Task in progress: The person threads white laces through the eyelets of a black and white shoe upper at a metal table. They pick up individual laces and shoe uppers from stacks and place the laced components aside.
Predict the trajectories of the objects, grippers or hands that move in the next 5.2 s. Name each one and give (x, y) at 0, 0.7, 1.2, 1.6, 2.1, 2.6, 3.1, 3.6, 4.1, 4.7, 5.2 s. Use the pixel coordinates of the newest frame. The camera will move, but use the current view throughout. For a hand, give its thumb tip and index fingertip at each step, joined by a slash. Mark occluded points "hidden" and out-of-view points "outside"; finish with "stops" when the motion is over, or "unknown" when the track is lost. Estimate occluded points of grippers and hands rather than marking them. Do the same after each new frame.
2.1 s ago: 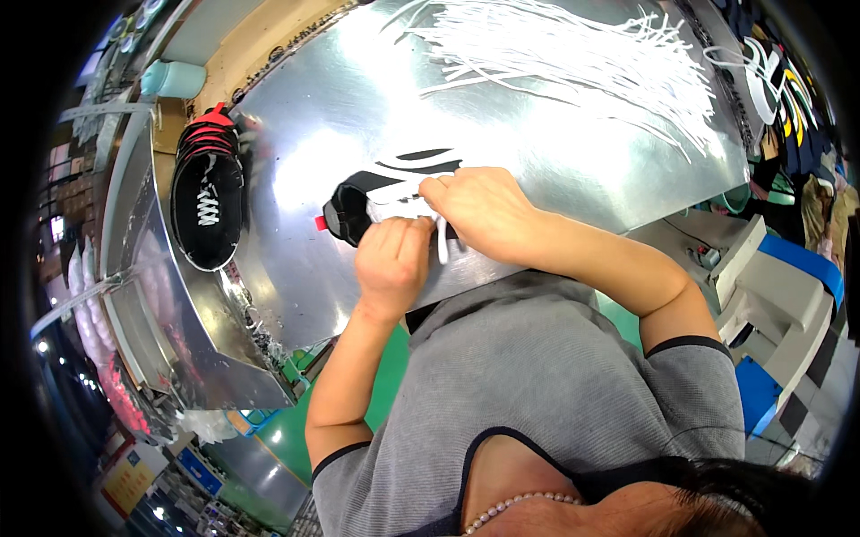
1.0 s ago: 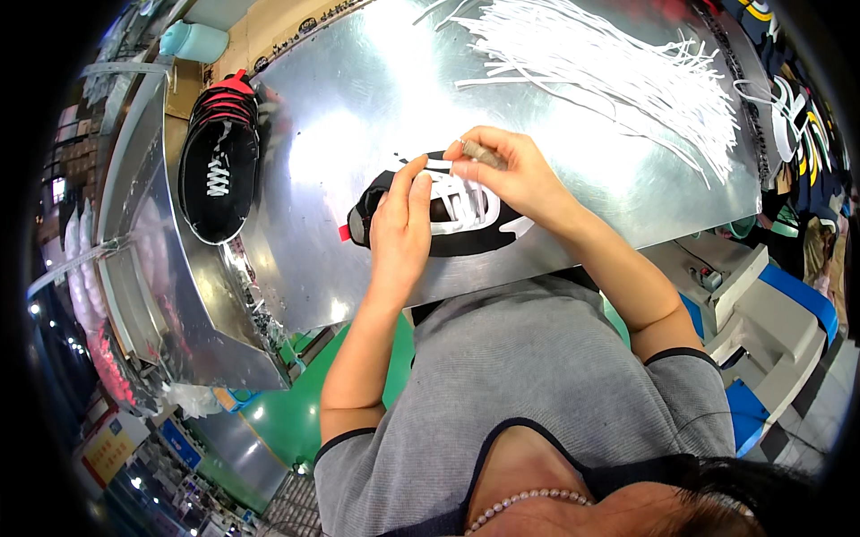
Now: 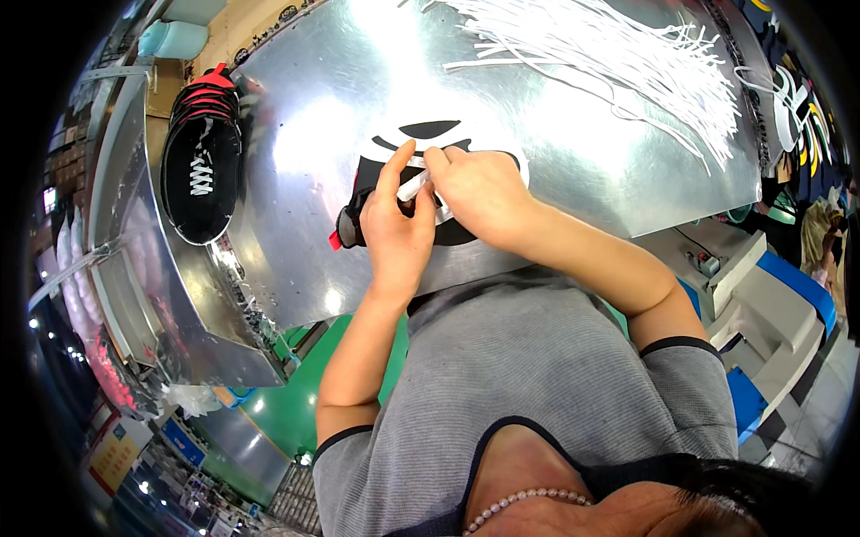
black and white shoe upper: (423, 185) (434, 200) (429, 187) (437, 174) (431, 174) (434, 172) (444, 199) (435, 216) (204, 249) (203, 179) (203, 179)
lacing awl: (479, 166) (474, 155) (472, 194) (465, 231) (484, 206) (467, 204) (487, 152) (477, 148) (629, 104) hidden hidden
white shoelace: (438, 204) (452, 202) (441, 190) (455, 175) (448, 168) (449, 169) (470, 197) (457, 200) (208, 253) (201, 180) (201, 180)
bundle of white shoelaces: (598, 51) (598, 51) (598, 51) (598, 51) (598, 51) (598, 51) (598, 51) (598, 51) (597, 41) (594, 87) (594, 87)
left hand: (428, 190)/(412, 148) (435, 219)/(421, 157) (421, 176)/(414, 144) (426, 217)/(409, 174) (438, 204)/(423, 189) (456, 220)/(449, 204) (454, 240)/(446, 219) (400, 257)/(395, 230) (223, 188)/(206, 202) (339, 50)/(322, 27) unknown
right hand: (444, 183)/(445, 168) (462, 161)/(452, 140) (456, 211)/(445, 204) (460, 224)/(442, 207) (469, 222)/(475, 196) (460, 208)/(469, 199) (482, 166)/(482, 152) (476, 160)/(470, 146) outside unknown

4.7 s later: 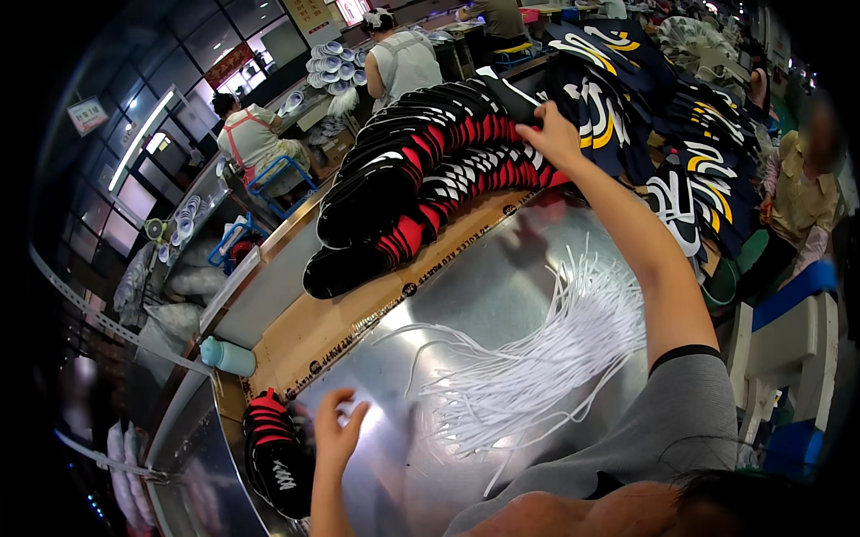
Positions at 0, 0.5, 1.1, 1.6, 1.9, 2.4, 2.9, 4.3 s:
black and white shoe upper: (360, 215) (347, 217) (331, 404) (344, 440) (391, 521) (423, 497) (417, 501) (410, 506)
stack of black and red shoe uppers: (423, 141) (426, 137) (393, 310) (392, 327) stops
left hand: (364, 408)/(347, 391) (417, 139)/(412, 141) (371, 347)/(376, 339) (331, 413)/(347, 404) outside/(369, 521) (370, 523)/(350, 511) (434, 516)/(415, 510) (425, 508)/(428, 505)
right hand: (518, 134)/(538, 119) (501, 116)/(518, 114) (482, 266)/(477, 236) (443, 370)/(433, 370) (431, 361)/(420, 362) (645, 335)/(649, 333) (458, 469)/(460, 469) (443, 510)/(444, 504)

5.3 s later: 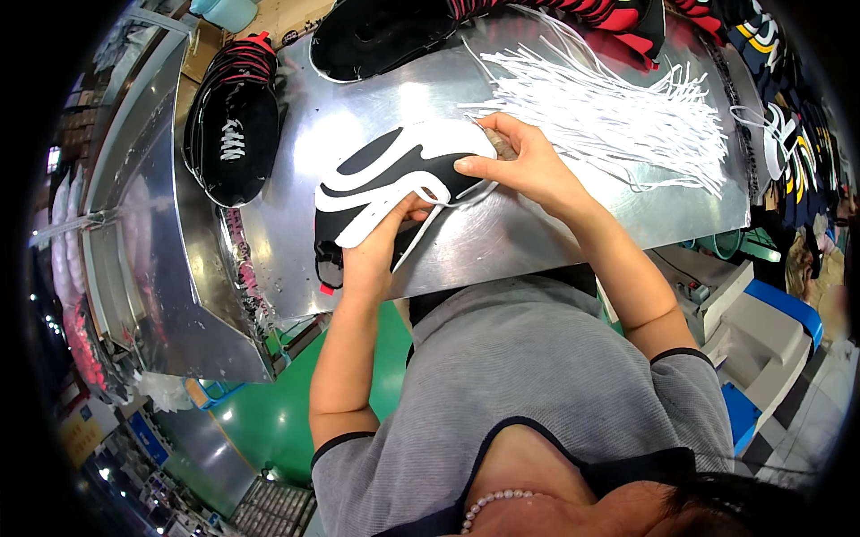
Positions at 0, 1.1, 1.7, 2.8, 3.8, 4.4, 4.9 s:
black and white shoe upper: (396, 192) (230, 154) (411, 191) (419, 189) (416, 190) (420, 190) (448, 188)
lacing awl: (497, 142) hidden (486, 159) (462, 191) (506, 159) (516, 166) (550, 169)
white shoelace: (441, 204) (361, 206) (459, 184) (454, 170) (456, 224) (454, 221) (367, 196)
left hand: (410, 197)/(418, 191) (257, 198)/(242, 192) (429, 206)/(425, 188) (453, 204)/(450, 187) (436, 198)/(439, 198) (417, 196)/(414, 193) (274, 225)/(273, 221)
right hand: (459, 168)/(463, 136) (519, 291)/(518, 276) (457, 166)/(450, 161) (463, 198)/(469, 174) (475, 177)/(490, 149) (484, 196)/(492, 165) (522, 194)/(533, 162)

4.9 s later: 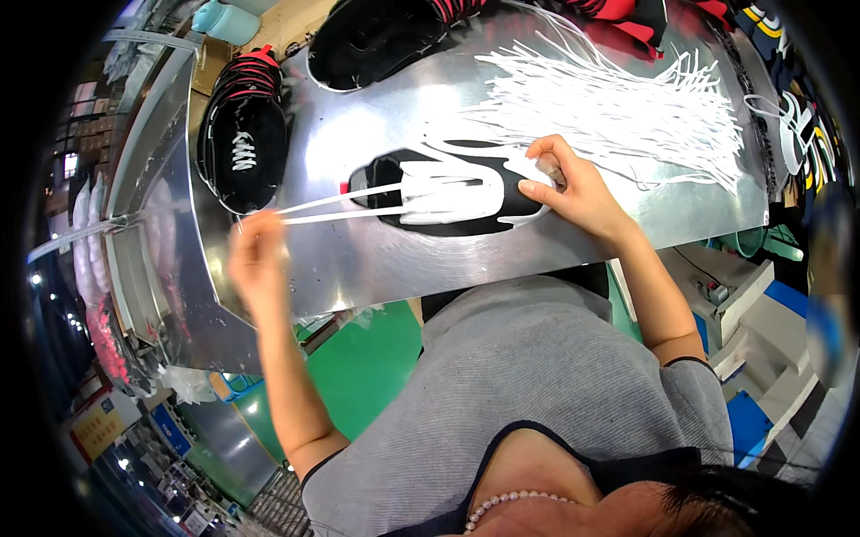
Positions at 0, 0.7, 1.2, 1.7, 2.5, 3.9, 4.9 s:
black and white shoe upper: (446, 191) (446, 173) (438, 186) (445, 198) (443, 198) (445, 199) (428, 194)
lacing awl: (550, 168) (515, 173) (514, 156) (504, 178) (505, 212) (516, 197) (453, 144)
white shoelace: (370, 201) (477, 176) (482, 180) (479, 202) (481, 211) (483, 208) (457, 188)
left hand: (281, 232)/(280, 229) (448, 177)/(444, 173) (439, 185)/(432, 194) (458, 181)/(455, 192) (458, 191)/(456, 207) (466, 199)/(461, 209) (438, 183)/(434, 172)
right hand: (521, 194)/(532, 160) (483, 176)/(478, 169) (487, 165)/(482, 154) (481, 186)/(484, 157) (500, 220)/(490, 201) (501, 199)/(504, 195) (453, 153)/(452, 142)

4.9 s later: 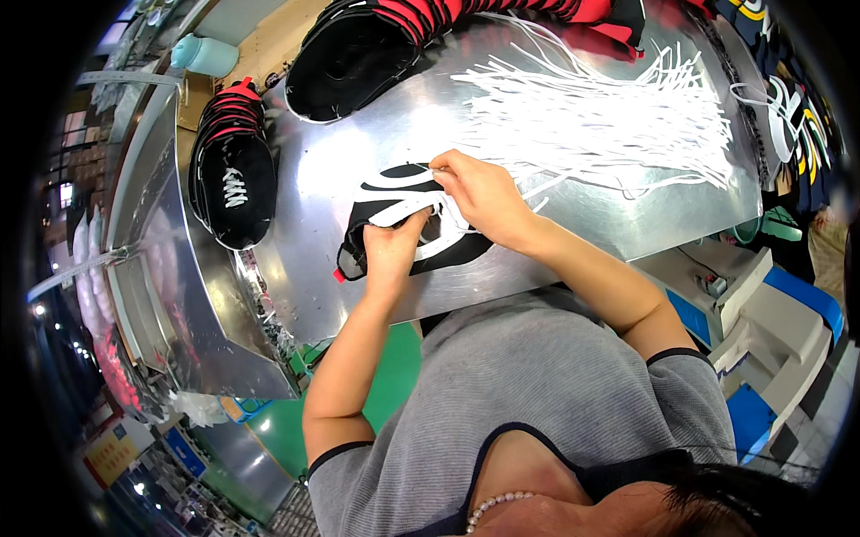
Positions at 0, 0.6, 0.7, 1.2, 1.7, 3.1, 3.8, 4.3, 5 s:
black and white shoe upper: (417, 219) (411, 227) (406, 223) (404, 222) (403, 220) (417, 245) (420, 226) (433, 219) (412, 203)
lacing awl: (437, 168) (437, 156) (434, 158) (459, 216) (448, 239) (447, 205) (477, 216) (498, 224) (513, 225)
white shoelace: (445, 211) (372, 230) (323, 262) (433, 218) (429, 220) (442, 243) (450, 231) (456, 222) (432, 199)
left hand: (426, 207)/(421, 196) (278, 322)/(274, 297) (204, 377)/(196, 373) (429, 245)/(414, 239) (435, 249)/(422, 240) (431, 234)/(406, 221) (424, 246)/(414, 218) (413, 221)/(398, 197) (433, 237)/(423, 234)
right hand: (438, 178)/(436, 166) (434, 166)/(438, 157) (433, 166)/(437, 157) (459, 223)/(457, 209) (451, 241)/(453, 232) (432, 221)/(428, 214) (429, 242)/(432, 223) (492, 236)/(498, 216) (486, 242)/(487, 232)

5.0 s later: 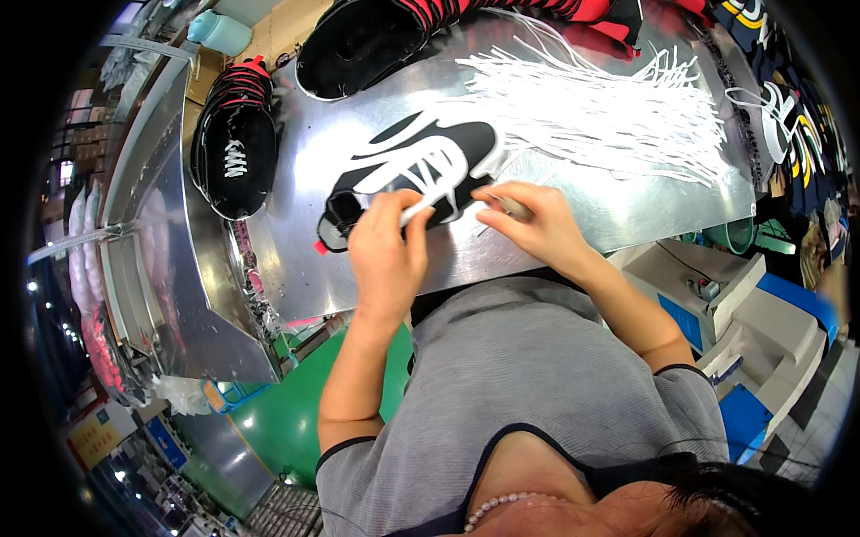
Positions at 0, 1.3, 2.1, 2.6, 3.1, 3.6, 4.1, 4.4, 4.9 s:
black and white shoe upper: (410, 175) (413, 181) (406, 203) (424, 204) (412, 210) (417, 211) (415, 213) (417, 211) (425, 207)
lacing awl: (508, 205) (480, 212) (473, 166) (466, 127) (453, 171) (450, 169) (453, 172) (472, 197) (462, 184)
white shoelace: (430, 172) (443, 175) (449, 240) (449, 193) (445, 207) (451, 209) (452, 213) (450, 214) (448, 218)
left hand: (428, 210)/(418, 205) (441, 206)/(428, 198) (432, 234)/(433, 230) (450, 238)/(433, 204) (429, 201)/(401, 182) (436, 201)/(409, 180) (441, 202)/(411, 180) (441, 203)/(411, 181) (425, 214)/(411, 180)
right hand: (481, 220)/(482, 212) (474, 213)/(480, 207) (451, 216)/(440, 203) (445, 140)/(437, 128) (433, 185)/(434, 186) (436, 185)/(436, 181) (434, 187)/(437, 179) (462, 199)/(467, 192) (456, 199)/(458, 182)

